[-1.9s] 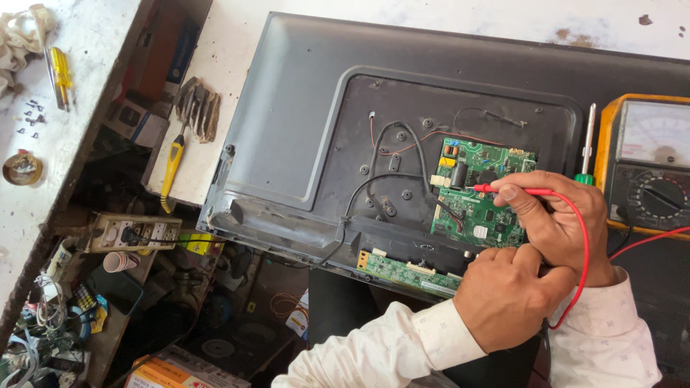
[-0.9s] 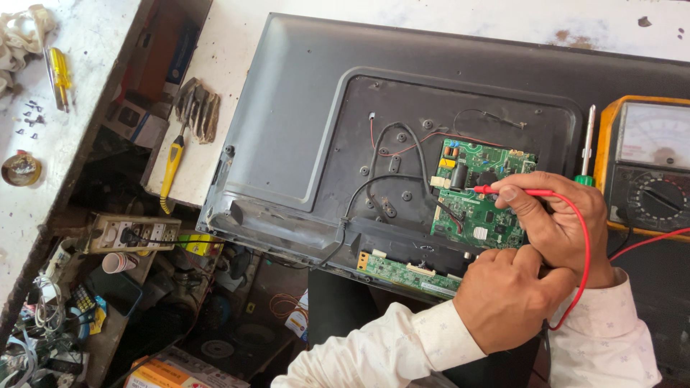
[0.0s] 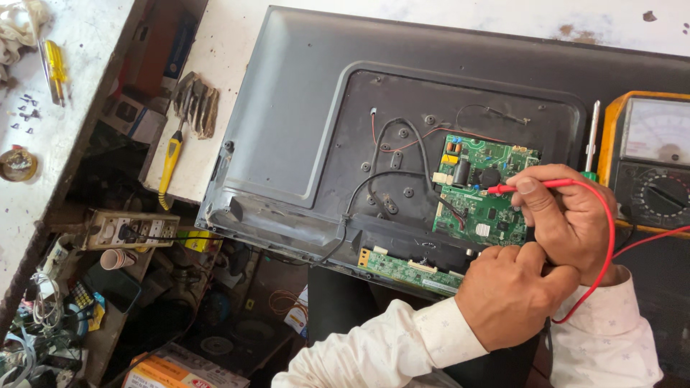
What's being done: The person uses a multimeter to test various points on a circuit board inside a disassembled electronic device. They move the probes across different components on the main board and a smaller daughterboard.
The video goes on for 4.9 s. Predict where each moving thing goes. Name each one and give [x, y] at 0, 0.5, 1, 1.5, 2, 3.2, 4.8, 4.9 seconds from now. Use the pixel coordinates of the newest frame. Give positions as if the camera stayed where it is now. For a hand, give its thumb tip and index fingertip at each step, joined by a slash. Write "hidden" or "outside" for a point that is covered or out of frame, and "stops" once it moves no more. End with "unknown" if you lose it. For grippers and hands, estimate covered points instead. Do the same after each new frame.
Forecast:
red multimeter probe: [515, 188] [536, 183] [534, 187] [534, 189] [513, 185] [525, 193] hidden hidden
left hand: [560, 287]/[551, 288] [553, 286]/[546, 291] [554, 288]/[546, 291] [557, 289]/[547, 291] [561, 286]/[561, 282] [543, 293]/[531, 297] [437, 274]/[437, 258] [433, 273]/[432, 258]
right hand: [526, 181]/[517, 182] [560, 172]/[545, 183] [551, 175]/[539, 186] [552, 175]/[539, 187] [523, 180]/[517, 173] [541, 177]/[527, 193] [489, 178]/[478, 164] [488, 178]/[478, 165]

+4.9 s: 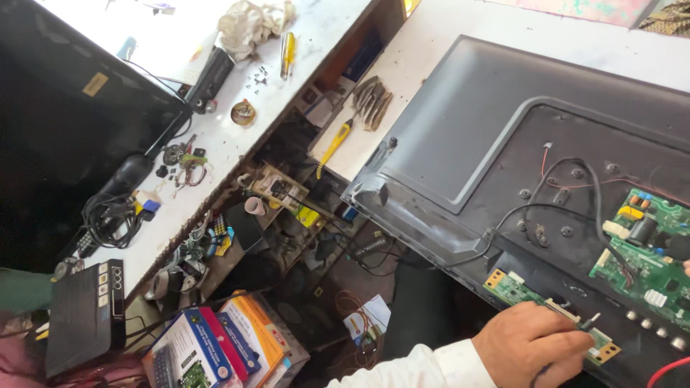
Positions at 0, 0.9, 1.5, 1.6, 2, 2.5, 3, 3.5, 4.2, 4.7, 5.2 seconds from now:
red multimeter probe: hidden hidden [529, 302] [531, 302] [538, 303] [556, 316] [558, 326] [559, 331] [558, 328] [558, 331] [551, 332]
black multimeter probe: [576, 337] [462, 332] [437, 339] stops
left hand: [574, 362]/[582, 346] [468, 339]/[467, 333] [445, 340]/[447, 333] [446, 339]/[448, 333] [447, 339]/[448, 333] [446, 339]/[447, 334] [447, 338]/[449, 333] [449, 339]/[451, 334] [448, 339]/[446, 333] [443, 335]/[443, 325] [450, 338]/[450, 328]
right hand: [662, 282]/[653, 263] [564, 275]/[562, 267] [524, 312]/[513, 292] [525, 312]/[514, 293] [531, 317]/[519, 296] [540, 319]/[533, 307] [542, 331]/[534, 315] [547, 338]/[535, 321] [542, 337]/[535, 324] [541, 339]/[534, 326] [544, 345]/[528, 329]

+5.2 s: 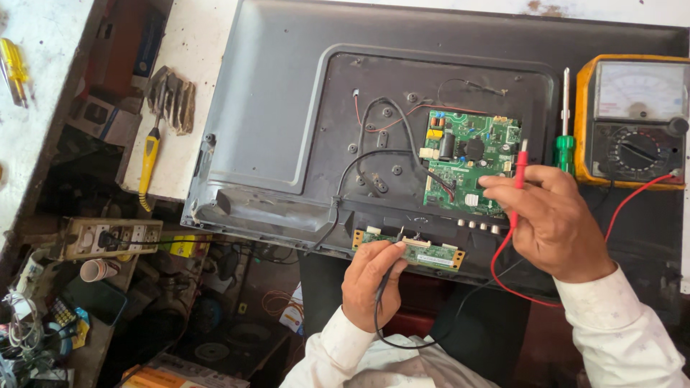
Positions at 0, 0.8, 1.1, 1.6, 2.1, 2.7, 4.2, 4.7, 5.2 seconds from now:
red multimeter probe: [519, 181] [520, 186] [537, 179] [550, 143] [550, 137] [549, 147] [616, 208] [608, 214] [543, 190]
black multimeter probe: [388, 269] [406, 270] [406, 270] [404, 266] [400, 263] [405, 264] [548, 256] [557, 265] [553, 271]
left hand: [404, 258]/[399, 243] [420, 258]/[418, 244] [419, 257]/[417, 244] [416, 255]/[416, 241] [410, 251]/[410, 239] [414, 256]/[412, 241] [541, 258]/[557, 246] [562, 255]/[555, 270] [555, 269]/[550, 273]
right hand: [515, 204]/[492, 192] [524, 211]/[498, 196] [540, 204]/[513, 187] [544, 172]/[523, 147] [535, 164]/[521, 143] [535, 172]/[519, 151] [625, 212]/[617, 209] [616, 215]/[609, 212] [548, 186]/[543, 187]

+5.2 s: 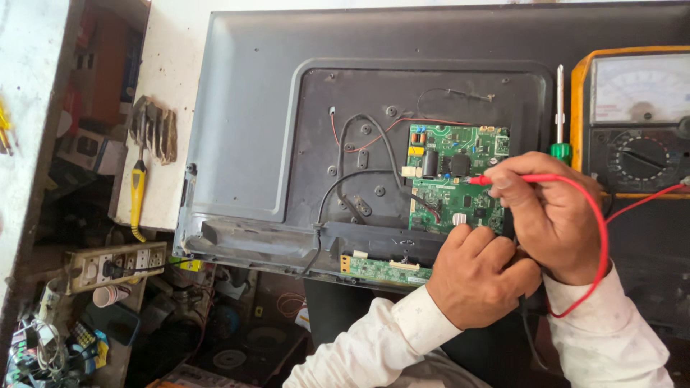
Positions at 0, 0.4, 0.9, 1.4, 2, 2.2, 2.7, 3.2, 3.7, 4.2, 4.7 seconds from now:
red multimeter probe: [498, 180] [491, 182] [490, 185] [480, 188] [469, 189] [472, 188] [466, 190] [462, 192] [460, 194] [456, 200] [505, 196]
black multimeter probe: [520, 278] [520, 285] [519, 288] [517, 287] [513, 287] [512, 286] [508, 288] [506, 288] [501, 290] [497, 291] [498, 284]
left hand: [523, 275]/[515, 281] [523, 275]/[514, 281] [521, 277]/[513, 283] [521, 276]/[514, 281] [518, 275]/[508, 281] [516, 275]/[509, 279] [513, 276]/[506, 280] [512, 271]/[510, 274] [510, 279]/[504, 279] [505, 282]/[499, 281] [504, 275]/[495, 293]
right hand: [502, 174]/[499, 176] [482, 177]/[484, 174] [481, 181]/[483, 178] [474, 188]/[476, 180] [460, 190]/[461, 181] [463, 188]/[464, 179] [459, 191]/[459, 182] [453, 193]/[454, 184] [450, 199]/[449, 189] [448, 204]/[449, 194] [510, 197]/[510, 189]

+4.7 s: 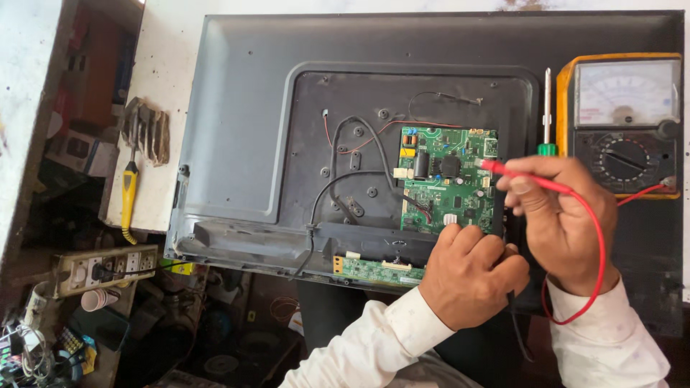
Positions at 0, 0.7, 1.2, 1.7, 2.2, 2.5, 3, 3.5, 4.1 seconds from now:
red multimeter probe: [515, 175] [503, 186] [504, 168] [494, 172] [491, 171] [490, 170] [487, 170] [534, 174] [466, 240]
black multimeter probe: [508, 269] [506, 277] [504, 279] [504, 280] [502, 280] [501, 281] [498, 282] [491, 278] [407, 327]
left hand: [514, 260]/[504, 279] [512, 272]/[502, 282] [508, 264]/[497, 284] [506, 271]/[498, 287] [505, 270]/[497, 285] [504, 270]/[494, 285] [502, 269]/[492, 284] [502, 277]/[493, 288] [416, 325]/[418, 311]
right hand: [521, 175]/[520, 167] [500, 182]/[501, 180] [501, 161]/[504, 162] [485, 166]/[492, 166] [478, 166]/[488, 166] [479, 165]/[487, 165] [476, 165]/[484, 166] [525, 179]/[545, 174] [448, 263]/[436, 226]

